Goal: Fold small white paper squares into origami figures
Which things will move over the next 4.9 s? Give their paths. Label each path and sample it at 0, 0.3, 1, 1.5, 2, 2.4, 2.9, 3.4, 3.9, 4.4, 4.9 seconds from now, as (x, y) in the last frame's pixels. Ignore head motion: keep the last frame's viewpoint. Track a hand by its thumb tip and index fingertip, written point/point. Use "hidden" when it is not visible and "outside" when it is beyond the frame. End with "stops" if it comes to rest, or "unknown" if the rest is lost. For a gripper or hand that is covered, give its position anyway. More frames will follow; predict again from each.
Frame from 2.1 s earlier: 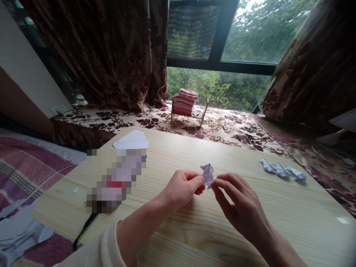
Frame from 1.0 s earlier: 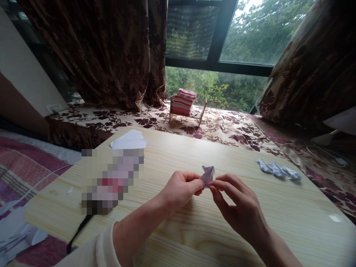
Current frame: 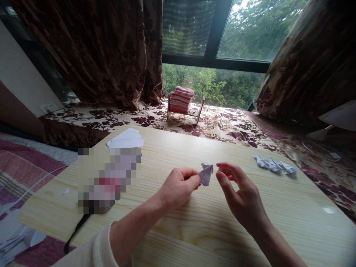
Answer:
white origami figure: (206, 174) (211, 176) (215, 173) (215, 174) (216, 174) (213, 176) (212, 176) (205, 169) stops
left hand: (203, 178)/(205, 189) (207, 178)/(210, 176) (211, 182)/(214, 183) (211, 181)/(214, 182) (211, 184)/(215, 183) (213, 180)/(211, 183) (212, 180)/(205, 181) (209, 174)/(206, 173) (209, 175)/(206, 172) (207, 169)/(206, 184) (207, 177)/(204, 189)
right hand: (218, 175)/(216, 166) (215, 171)/(214, 182) (219, 169)/(214, 179) (218, 169)/(213, 178) (218, 169)/(213, 177) (216, 171)/(211, 177) (213, 171)/(211, 180) (209, 172)/(206, 180) (206, 177)/(202, 184) stops

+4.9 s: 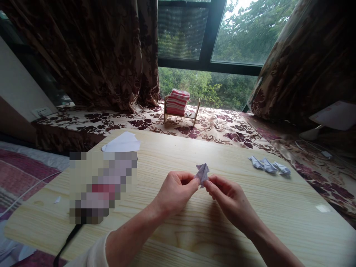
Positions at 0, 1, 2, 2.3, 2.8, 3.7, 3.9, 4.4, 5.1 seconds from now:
white origami figure: (202, 174) (202, 178) (195, 176) (194, 176) (193, 176) (193, 176) (194, 177) (195, 176) (197, 174)
right hand: (203, 181)/(200, 188) (206, 180)/(211, 198) (204, 189)/(199, 186) (203, 188)/(200, 186) (202, 189)/(201, 188) (202, 190)/(199, 188) (203, 191)/(200, 191) (201, 190)/(197, 188) (204, 191)/(197, 190)

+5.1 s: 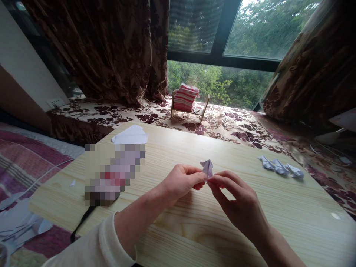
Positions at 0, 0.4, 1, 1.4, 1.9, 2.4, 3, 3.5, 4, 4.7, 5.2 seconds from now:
white origami figure: (207, 168) (207, 172) (210, 172) (209, 171) (209, 171) (212, 171) (216, 169) (214, 170) (213, 174) (214, 170) (207, 169)
left hand: (210, 176)/(209, 185) (209, 176)/(202, 190) (212, 176)/(208, 188) (214, 178)/(207, 189) (213, 175)/(211, 186) (214, 176)/(208, 186) (209, 163)/(210, 180) (213, 174)/(211, 184) (215, 178)/(211, 190) (207, 166)/(209, 174) (206, 175)/(204, 186)
right hand: (213, 185)/(206, 184) (211, 189)/(201, 184) (209, 182)/(213, 186) (208, 184)/(210, 189) (210, 181)/(208, 188) (214, 178)/(214, 189) (220, 175)/(224, 190) (216, 177)/(220, 191) (217, 177)/(216, 190) (217, 176)/(221, 190) (208, 178)/(208, 186)

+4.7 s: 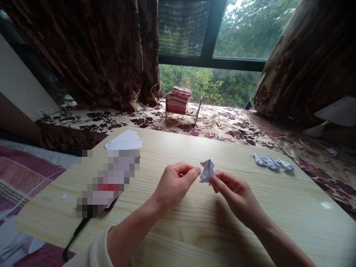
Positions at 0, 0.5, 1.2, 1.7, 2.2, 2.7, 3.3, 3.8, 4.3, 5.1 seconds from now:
white origami figure: (207, 171) (201, 172) (200, 175) (201, 179) (211, 205) (217, 218) (233, 263) outside (199, 179) (221, 180)
left hand: (200, 169)/(203, 176) (201, 177)/(199, 188) (181, 173)/(185, 160) (197, 178)/(199, 184) (208, 202)/(211, 210) (210, 215)/(213, 224) (218, 259)/outside outside (197, 181)/(200, 187) (223, 178)/(222, 196)
right hand: (211, 178)/(215, 191) (203, 180)/(203, 188) (210, 187)/(203, 183) (213, 194)/(204, 186) (239, 198)/(227, 188) (242, 210)/(234, 212) (241, 215)/(223, 219) (232, 241)/(219, 251) (240, 195)/(225, 193) (240, 197)/(235, 183)

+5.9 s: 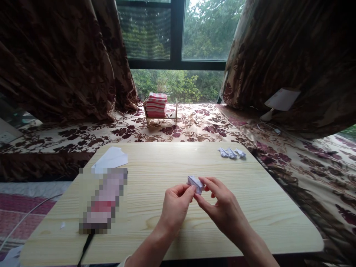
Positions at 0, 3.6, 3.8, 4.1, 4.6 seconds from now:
white origami figure: (195, 185) hidden (245, 166) stops
white paper slip with printed side: (111, 160) (100, 150) (152, 161) (185, 163) (175, 176)
left hand: (198, 186)/(201, 194) (108, 148)/(111, 148) (150, 153)/(156, 154) (172, 162)/(175, 164) (174, 168)/(180, 168)

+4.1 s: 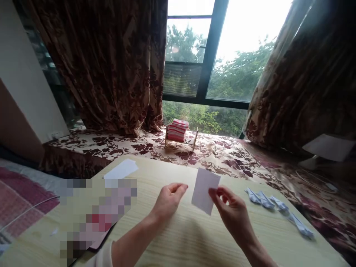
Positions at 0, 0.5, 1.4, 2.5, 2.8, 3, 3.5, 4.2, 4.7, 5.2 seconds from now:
white paper slip with printed side: (205, 191) (190, 204) (197, 193) (197, 194) (197, 195) (197, 195) (199, 206) (202, 209) stops
left hand: (190, 185)/(192, 189) (190, 194)/(198, 196) (188, 188)/(198, 191) (200, 200)/(204, 201) (200, 201)/(204, 205) (201, 204)/(203, 216) (199, 198)/(201, 203) (199, 200)/(200, 210) (199, 201)/(200, 213) (197, 201)/(195, 216)
right hand: (210, 189)/(209, 194) (203, 206)/(195, 198) (202, 201)/(202, 208) (203, 202)/(201, 209) (203, 201)/(202, 206) (205, 197)/(204, 201) (205, 198)/(205, 201) (205, 198)/(205, 200) stops

